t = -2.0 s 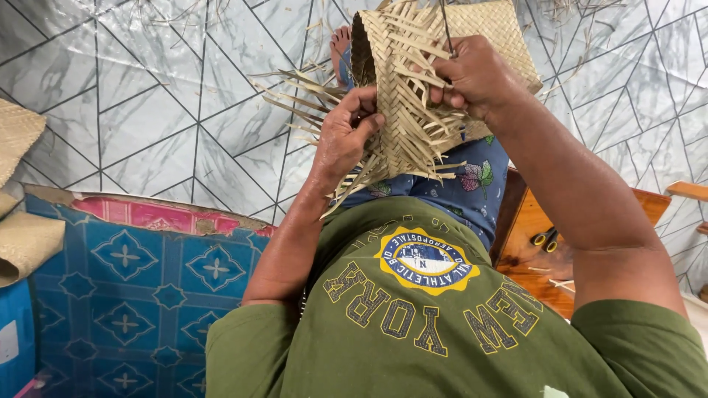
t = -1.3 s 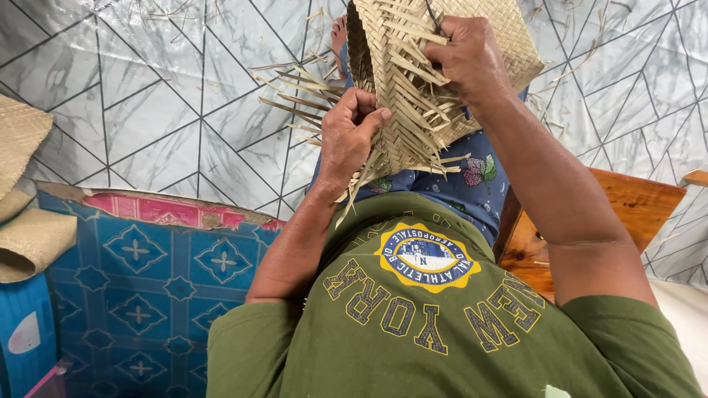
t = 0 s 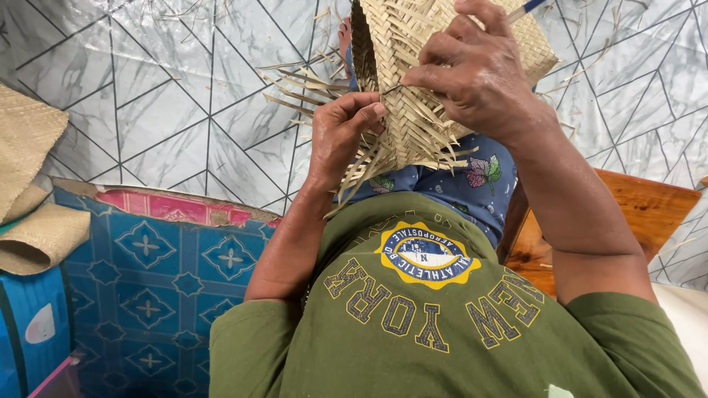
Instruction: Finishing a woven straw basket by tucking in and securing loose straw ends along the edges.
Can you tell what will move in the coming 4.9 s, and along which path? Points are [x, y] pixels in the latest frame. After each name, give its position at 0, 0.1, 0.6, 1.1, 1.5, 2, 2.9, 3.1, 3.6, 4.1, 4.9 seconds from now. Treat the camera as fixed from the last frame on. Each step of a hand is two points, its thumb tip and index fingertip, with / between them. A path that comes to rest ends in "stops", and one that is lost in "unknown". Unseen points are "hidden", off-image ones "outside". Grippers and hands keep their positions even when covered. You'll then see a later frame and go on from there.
woven straw basket: [437, 66] [438, 67] [438, 66] [446, 68] [445, 62] [466, 37] [439, 37] [446, 37] [442, 45] [450, 46] [431, 42]
thin metal weaving tool with blue handle: [456, 53] [452, 50] [486, 55] [439, 120] [449, 124] hidden hidden hidden hidden hidden hidden
left hand: [380, 111]/[383, 104] [378, 108]/[384, 103] [369, 94]/[368, 104] [392, 108]/[382, 123] [364, 100]/[368, 87] [264, 112]/[256, 110] [305, 152]/[303, 152] [296, 154]/[287, 148] [254, 62]/[227, 41] [380, 95]/[358, 52] [361, 93]/[347, 67]
right hand: [421, 71]/[406, 79] [421, 71]/[406, 82] [453, 49]/[426, 56] [414, 124]/[423, 117] [437, 129]/[440, 106] [442, 116]/[455, 72] [424, 122]/[440, 84] [424, 127]/[442, 91] [425, 136]/[440, 103] [428, 139]/[442, 105] [423, 140]/[434, 106]

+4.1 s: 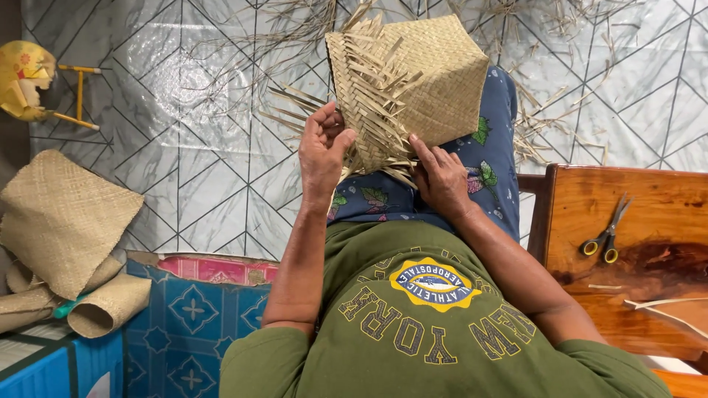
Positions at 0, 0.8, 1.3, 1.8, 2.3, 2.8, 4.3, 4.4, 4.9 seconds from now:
woven straw basket: [405, 90] [400, 90] [400, 90] [397, 91] [404, 89] [410, 108] [400, 109] stops
thin metal weaving tool with blue handle: hidden hidden hidden hidden hidden [440, 183] [405, 119] [404, 120] [390, 116]
left hand: [355, 134]/[334, 106] [355, 139]/[342, 121] [355, 141]/[343, 124] [353, 140]/[341, 125] [366, 152]/[354, 124] [371, 163]/[363, 134] [357, 151]/[360, 147] [356, 151]/[359, 151] [354, 150]/[354, 158]
right hand: [410, 165]/[411, 135] [407, 167]/[407, 137] [405, 167]/[405, 136] [405, 167]/[405, 137] [447, 167]/[432, 154] [444, 190]/[442, 164] [414, 112]/[393, 118] [406, 107]/[389, 120] [400, 116]/[382, 121]

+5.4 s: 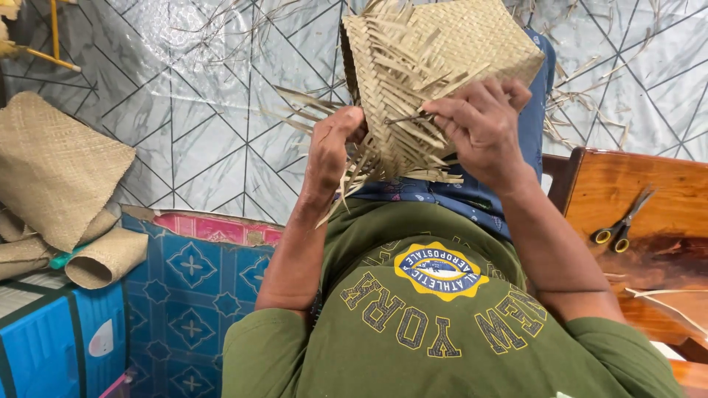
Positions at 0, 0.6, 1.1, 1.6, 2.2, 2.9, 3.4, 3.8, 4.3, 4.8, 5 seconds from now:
thin metal weaving tool with blue handle: [431, 113] [426, 122] [424, 104] [420, 96] [412, 89] [415, 84] [411, 87] [412, 78] [424, 69] [406, 84] [406, 83]
left hand: [353, 115]/[363, 137] [367, 119]/[370, 132] [364, 128]/[367, 120] [363, 125]/[366, 119] [368, 125]/[371, 124] [370, 125]/[372, 119] [369, 121]/[373, 118] [357, 119]/[373, 108] [374, 126]/[375, 117] [353, 108]/[365, 118] [368, 117]/[364, 107]
right hand: [434, 109]/[424, 108] [423, 119]/[419, 114] [427, 94]/[422, 101] [419, 84]/[417, 93] [414, 68]/[409, 87] [412, 73]/[412, 79] [417, 74]/[412, 84] [415, 77]/[414, 75] [426, 70]/[422, 67] [406, 82]/[397, 84] [406, 77]/[400, 80]

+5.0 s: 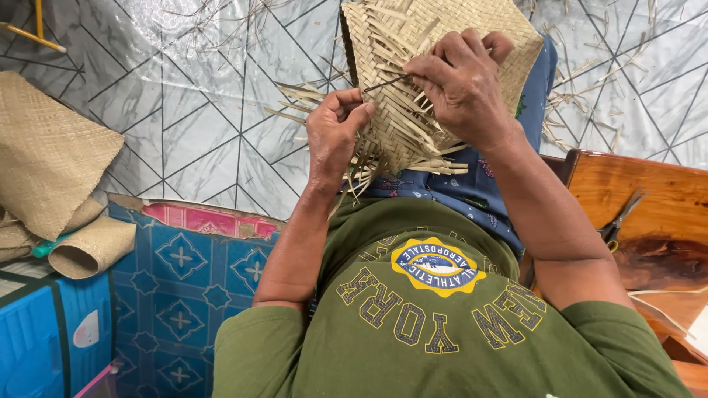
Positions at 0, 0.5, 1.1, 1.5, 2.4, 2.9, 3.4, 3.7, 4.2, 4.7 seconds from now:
woven straw basket: [434, 75] [434, 74] [440, 78] [460, 70] [454, 64] [451, 77] [444, 79] [441, 80] stops
thin metal weaving tool with blue handle: [412, 75] [410, 71] [457, 67] [467, 119] [483, 178] [470, 153] [445, 156] [449, 153] [421, 160] [426, 154]
left hand: [371, 109]/[367, 98] [361, 105]/[363, 100] [365, 84]/[367, 96] [394, 119]/[393, 70] [392, 60]/[424, 14] [403, 116]/[410, 52] [392, 134]/[385, 84] [391, 142]/[388, 105] [384, 115]/[380, 119] [361, 99]/[377, 116]
right hand: [412, 69]/[406, 72] [414, 65]/[407, 70] [433, 76]/[456, 39] [454, 114]/[471, 90] [454, 161]/[453, 140] [441, 153]/[429, 149] [415, 151]/[426, 178] [407, 156]/[424, 176] [395, 157]/[412, 171] [396, 159]/[410, 170]

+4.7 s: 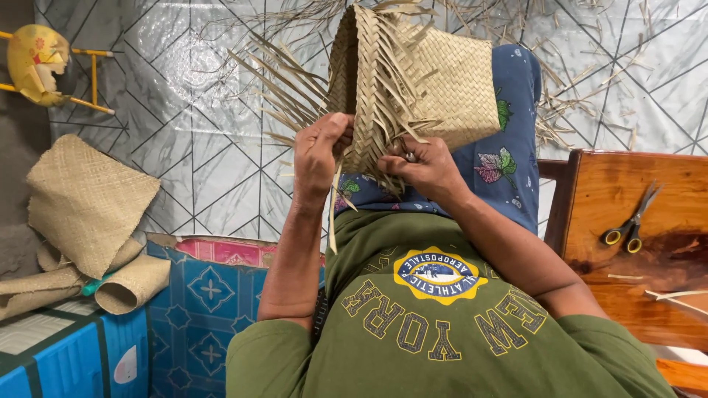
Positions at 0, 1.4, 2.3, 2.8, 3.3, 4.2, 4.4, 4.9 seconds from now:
thin metal weaving tool with blue handle: [409, 156] [403, 157] [427, 151] [418, 157] [403, 163] [401, 165] [400, 167] [398, 173]
left hand: [339, 112]/[358, 126] [372, 143]/[359, 123] [369, 149]/[363, 125] [372, 132]/[368, 137] [362, 127]/[359, 134] [369, 138]/[358, 143] [368, 136]/[356, 145] [357, 120]/[348, 134]
right hand: [381, 163]/[396, 173] [373, 161]/[393, 174] [386, 165]/[400, 162] [388, 164]/[398, 165] [383, 166]/[397, 163] [381, 163]/[397, 169] [378, 164]/[397, 171] [377, 178]/[390, 179]

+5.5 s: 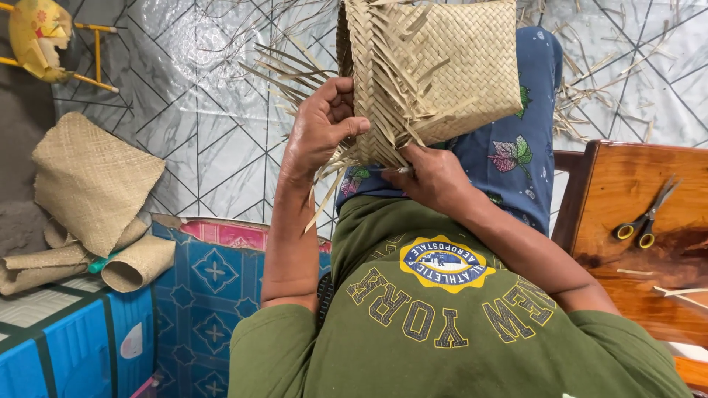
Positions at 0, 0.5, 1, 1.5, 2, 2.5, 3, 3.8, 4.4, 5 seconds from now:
woven straw basket: [426, 75] [420, 68] [412, 68] [415, 69] [416, 68] [416, 73] [424, 74] [421, 73] [422, 86] [412, 85]
thin metal weaving tool with blue handle: [403, 169] [426, 97] [415, 87] [414, 78] [410, 75] [414, 124] [413, 160] [415, 148] [429, 176] [434, 156]
left hand: [365, 127]/[363, 89] [374, 118]/[364, 103] [367, 114]/[364, 101] [368, 114]/[366, 101] [366, 108]/[365, 99] [363, 95]/[367, 108] [377, 125]/[368, 116] [370, 119]/[366, 125] [377, 137]/[367, 136] [369, 146]/[360, 93]
right hand: [391, 176]/[403, 160] [425, 88]/[440, 96] [417, 78]/[422, 83] [413, 69]/[426, 70] [412, 69]/[430, 67] [408, 132]/[410, 126] [419, 154]/[415, 152] [404, 149]/[406, 153] [414, 159]/[421, 162] [439, 154]/[421, 138]

